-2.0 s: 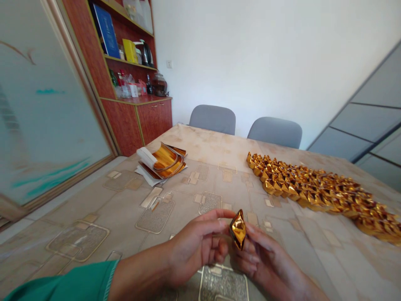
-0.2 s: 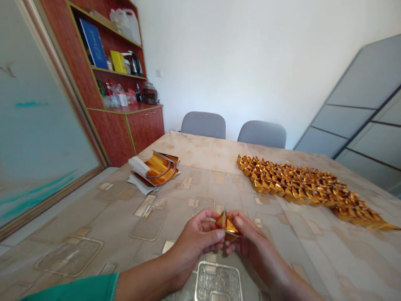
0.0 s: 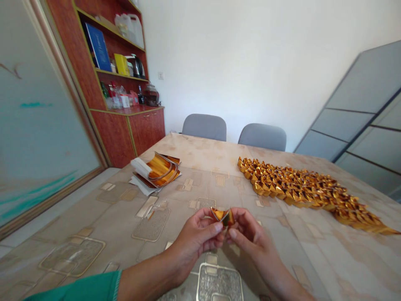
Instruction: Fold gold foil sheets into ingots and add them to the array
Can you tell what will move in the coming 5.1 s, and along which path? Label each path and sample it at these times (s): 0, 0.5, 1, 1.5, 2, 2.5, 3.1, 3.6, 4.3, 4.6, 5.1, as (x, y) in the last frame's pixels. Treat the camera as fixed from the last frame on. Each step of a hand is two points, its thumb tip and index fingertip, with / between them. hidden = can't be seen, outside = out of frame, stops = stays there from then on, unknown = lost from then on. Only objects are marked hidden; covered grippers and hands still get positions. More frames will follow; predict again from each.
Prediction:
folded gold foil ingot: (222, 217) (226, 221) (228, 227) (229, 228) (229, 228) (250, 212) (333, 216) (335, 212) hidden hidden hidden
left hand: (226, 226)/(218, 219) (230, 233)/(221, 219) (231, 239)/(224, 223) (233, 243)/(228, 225) (231, 243)/(227, 223) (224, 235)/(223, 219) (220, 234)/(223, 226) (218, 234)/(225, 227) (148, 178)/(159, 168) (151, 179)/(155, 177) (150, 179)/(152, 185)
right hand: (231, 229)/(229, 219) (228, 231)/(226, 222) (230, 234)/(228, 234) (232, 239)/(231, 234) (233, 240)/(227, 234) (257, 217)/(252, 214) (331, 218)/(335, 221) (332, 212)/(335, 214) (264, 191)/(260, 190) (241, 206)/(236, 208) (247, 205)/(242, 209)

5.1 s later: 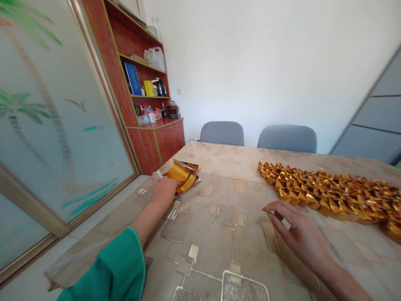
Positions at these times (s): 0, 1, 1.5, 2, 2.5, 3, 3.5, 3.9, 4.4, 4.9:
gold foil sheet with white back: (174, 174) (181, 170) (251, 215) (255, 218) (249, 230) (251, 259) (250, 244) (248, 237) stops
left hand: (174, 184)/(176, 190) (177, 168)/(177, 170) (236, 243)/(240, 244) (227, 216)/(230, 205) (230, 225)/(241, 222) (234, 271)/(237, 265) (230, 246)/(240, 227) outside/(260, 251) (244, 271)/(257, 253) (243, 273)/(254, 257)
right hand: (270, 212)/(265, 217) (266, 214)/(262, 216) (284, 200)/(260, 200) (270, 219)/(266, 220) (263, 236)/(256, 231) (285, 282)/(261, 272) (264, 238)/(265, 249) (263, 236)/(263, 245) (263, 237)/(263, 243) (264, 236)/(262, 235)

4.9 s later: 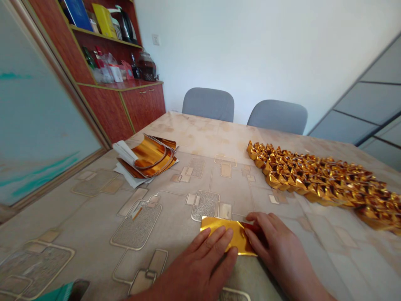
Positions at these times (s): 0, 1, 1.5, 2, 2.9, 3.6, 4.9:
left hand: (221, 274)/(236, 254) outside/(237, 252) outside/(217, 257) (208, 274)/(217, 262) (208, 249)/(210, 253) (209, 240)/(202, 244) (207, 236)/(200, 237)
right hand: (249, 229)/(247, 227) (249, 288)/(240, 261) (246, 278)/(235, 265) (276, 285)/(263, 262) (233, 255)/(228, 270) (230, 243)/(232, 258) (231, 244)/(230, 248)

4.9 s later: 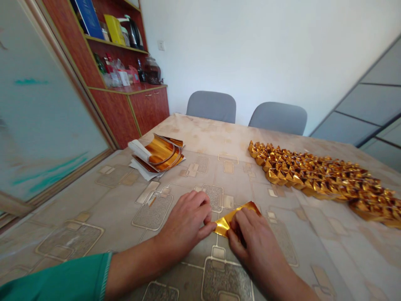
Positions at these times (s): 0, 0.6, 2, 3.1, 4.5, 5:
gold foil sheet with white back: (231, 222) (235, 217) (230, 223) (234, 240) (222, 229) (219, 228)
left hand: (212, 223)/(207, 223) (224, 239)/(226, 237) (214, 226)/(211, 225) (212, 237)/(228, 225) (207, 235)/(209, 239) (213, 285)/(207, 254)
right hand: (233, 230)/(233, 233) (230, 233)/(221, 218) (236, 234)/(223, 226) (231, 229)/(221, 225) (237, 244)/(222, 230) (226, 243)/(219, 243)

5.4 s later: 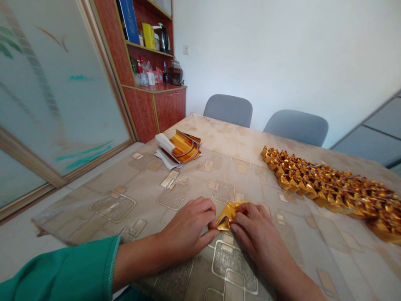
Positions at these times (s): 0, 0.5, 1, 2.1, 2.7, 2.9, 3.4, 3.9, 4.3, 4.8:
gold foil sheet with white back: (227, 217) (227, 218) (226, 218) (228, 218) (231, 218) (232, 217) (243, 220) (238, 231) (234, 230) (238, 229)
left hand: (216, 232)/(212, 233) (215, 226)/(210, 230) (218, 227)/(216, 224) (212, 245)/(223, 239) (226, 226)/(226, 219) (228, 225)/(235, 212) (235, 213)/(231, 219) (227, 255)/(235, 235) (226, 260)/(233, 230) (231, 252)/(233, 235)
right hand: (234, 224)/(229, 228) (233, 224)/(234, 228) (232, 224)/(236, 228) (237, 224)/(238, 225) (240, 212)/(234, 210) (242, 207)/(237, 207) (258, 225)/(259, 236) (246, 245)/(235, 234) (250, 248)/(230, 229) (246, 240)/(237, 236)

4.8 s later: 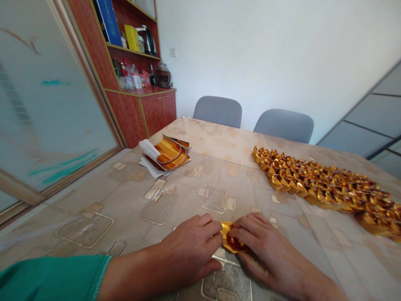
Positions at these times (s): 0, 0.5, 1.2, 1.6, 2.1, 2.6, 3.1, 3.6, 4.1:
gold foil sheet with white back: (230, 238) (228, 229) (228, 230) (227, 231) (227, 231) (226, 230) (227, 228) (225, 230) (231, 223)
left hand: (222, 265)/(224, 246) (217, 257)/(233, 238) (221, 259)/(229, 241) (222, 258)/(228, 241) (224, 260)/(227, 242) (220, 262)/(229, 240) (218, 265)/(230, 242) (221, 231)/(220, 226) (231, 226)/(225, 232)
right hand: (238, 250)/(228, 247) (234, 229)/(233, 234) (232, 227)/(234, 231) (232, 225)/(234, 230) (231, 221)/(233, 228) (231, 226)/(233, 231) (229, 227)/(230, 226) (236, 224)/(232, 227) (233, 222)/(234, 228)

